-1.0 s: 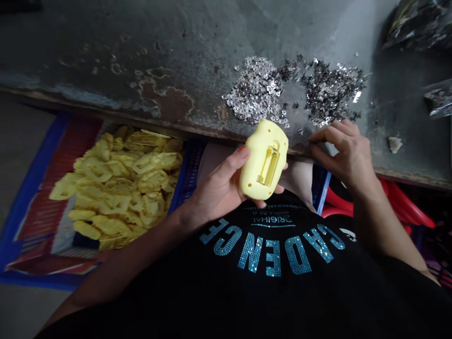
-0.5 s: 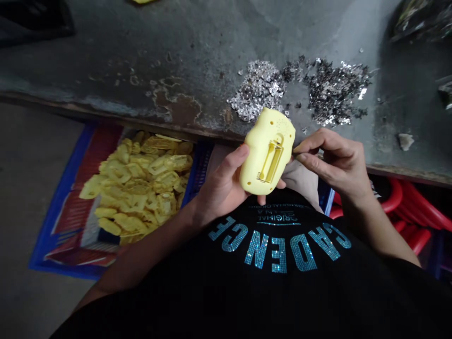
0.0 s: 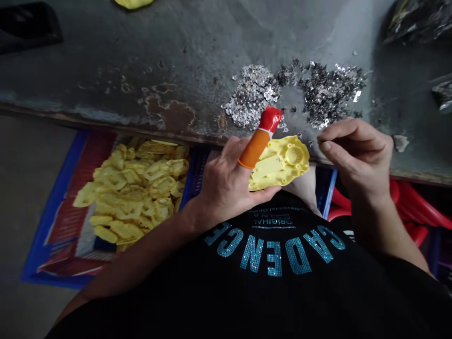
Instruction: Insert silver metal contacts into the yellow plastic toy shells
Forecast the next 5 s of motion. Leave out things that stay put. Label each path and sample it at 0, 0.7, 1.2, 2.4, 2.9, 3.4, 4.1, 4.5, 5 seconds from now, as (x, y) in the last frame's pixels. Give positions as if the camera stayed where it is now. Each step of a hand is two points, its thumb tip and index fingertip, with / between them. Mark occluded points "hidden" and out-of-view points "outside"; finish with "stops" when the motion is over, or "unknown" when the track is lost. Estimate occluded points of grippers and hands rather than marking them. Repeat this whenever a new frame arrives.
yellow plastic toy shell: (280, 163) (276, 150) (289, 145) (292, 133) (252, 110) (255, 154) (234, 154) (247, 163) (262, 175)
small silver metal contact: (318, 141) hidden hidden (316, 128) (317, 137) (307, 137) (282, 149) (285, 156) (268, 159)
left hand: (271, 182)/(269, 142) (284, 171)/(286, 140) (290, 170)/(299, 145) (285, 153)/(286, 112) (240, 96)/(261, 100) (234, 139)/(272, 147) (212, 139)/(254, 146) (229, 151)/(263, 148) (243, 164)/(273, 155)
right hand: (315, 145)/(317, 142) (284, 150)/(290, 155) (277, 150)/(289, 153) (326, 133)/(310, 132) (320, 140)/(316, 141) (312, 139)/(308, 140) (284, 146)/(286, 151) (288, 153)/(291, 157) (266, 158)/(275, 165)

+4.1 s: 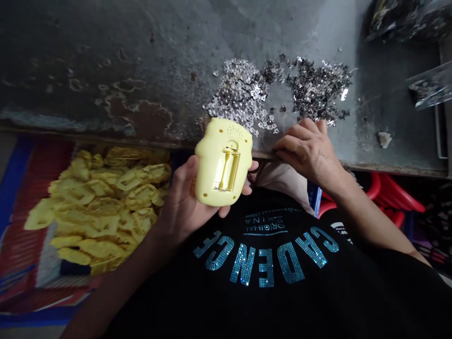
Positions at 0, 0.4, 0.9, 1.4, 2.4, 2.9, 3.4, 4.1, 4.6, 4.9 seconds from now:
yellow plastic toy shell: (223, 162) (238, 170) (256, 183) (258, 185) (260, 187) (262, 194) (265, 191) (274, 193) (300, 204) (308, 205)
small silver metal contact: (274, 151) (277, 158) (262, 167) (261, 171) (262, 176) (266, 180) hidden hidden hidden hidden
left hand: (195, 147)/(245, 152) (217, 159)/(254, 152) (234, 174)/(265, 159) (239, 175)/(269, 160) (240, 179)/(271, 162) (247, 185)/(275, 176) (253, 187)/(267, 163) (270, 199)/(268, 167) (303, 239)/(295, 195) (309, 241)/(317, 203)
right hand: (276, 147)/(278, 153) (280, 155)/(283, 158) (260, 166)/(270, 172) (262, 168)/(269, 174) (274, 187)/(257, 178) (280, 187)/(269, 185) (273, 198)/(262, 189) (276, 190)/(269, 152) (302, 218)/(317, 168) (303, 216)/(332, 169)

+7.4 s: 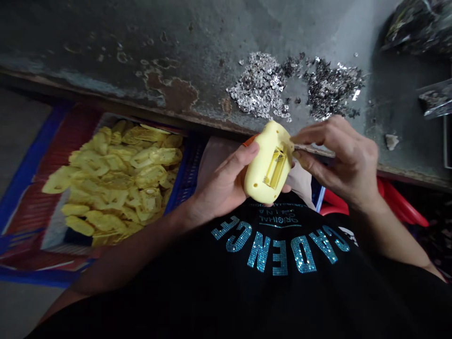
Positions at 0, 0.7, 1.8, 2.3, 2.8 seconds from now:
yellow plastic toy shell: (269, 162) (261, 150) hidden hidden hidden
left hand: (262, 139)/(283, 143) (249, 167)/(255, 153) unknown
right hand: (293, 154)/(290, 146) (271, 146)/(278, 100) unknown

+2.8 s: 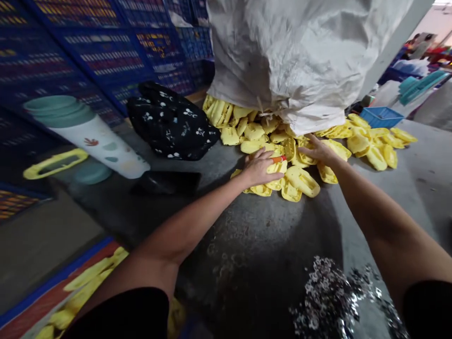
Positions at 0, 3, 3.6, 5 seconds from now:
large bunch of yellow shells: (267, 173) (247, 197) stops
small bunch of yellow shells: (325, 158) (328, 245) stops
left hand: (283, 177)/(281, 162) outside outside outside
right hand: (298, 149)/(304, 137) outside outside unknown

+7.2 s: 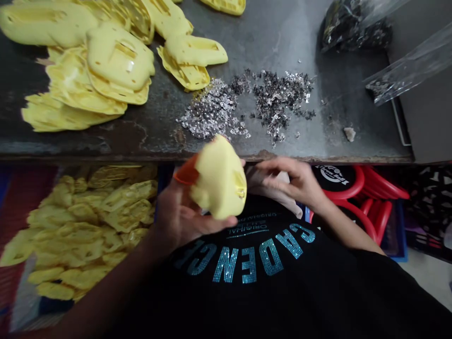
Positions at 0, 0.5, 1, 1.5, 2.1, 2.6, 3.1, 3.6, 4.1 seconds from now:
yellow plastic toy shell: (220, 179) (221, 166) (219, 182) (226, 186) (232, 182) (231, 185) (234, 183) (242, 183) (253, 180)
small silver metal contact: hidden (270, 149) (236, 176) (240, 169) (242, 172) (239, 173) (243, 170) hidden hidden
left hand: (229, 213)/(226, 163) (189, 162)/(234, 155) (198, 174)/(231, 169) (204, 176)/(242, 162) (213, 165)/(251, 165) (215, 168)/(251, 168) (210, 166)/(245, 161) (230, 185)/(240, 163) (244, 211)/(246, 175)
right hand: (260, 183)/(255, 172) (268, 151)/(267, 150) (240, 183)/(238, 177) (246, 176)/(241, 171) (248, 179)/(246, 177) (248, 180)/(242, 179) (258, 178)/(241, 175) (251, 178)/(244, 151) (255, 179)/(256, 148)

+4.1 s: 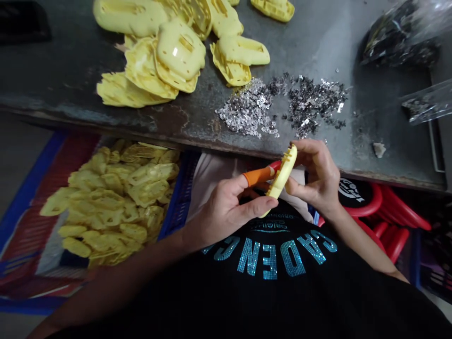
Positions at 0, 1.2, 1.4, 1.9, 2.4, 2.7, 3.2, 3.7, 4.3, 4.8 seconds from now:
yellow plastic toy shell: (280, 177) (227, 150) (228, 149) (232, 151) (248, 172) (252, 175) (258, 176) (254, 176) (267, 173) (202, 173)
small silver metal contact: hidden (276, 135) (275, 146) (273, 158) (266, 162) (260, 160) (265, 163) hidden hidden hidden
left hand: (269, 205)/(273, 172) (207, 144)/(234, 143) (213, 149)/(236, 144) (214, 149)/(234, 146) (232, 155)/(262, 156) (238, 159)/(265, 163) (247, 166)/(265, 157) (241, 161)/(267, 165) (262, 200)/(261, 167) (192, 189)/(193, 173)
right hand: (282, 177)/(290, 147) (281, 138)/(279, 137) (277, 145)/(275, 146) (275, 155)/(274, 157) (267, 167)/(271, 164) (265, 159)/(260, 161) (273, 159)/(271, 166) (275, 161)/(274, 162) (271, 178)/(268, 148) (242, 135)/(233, 113)

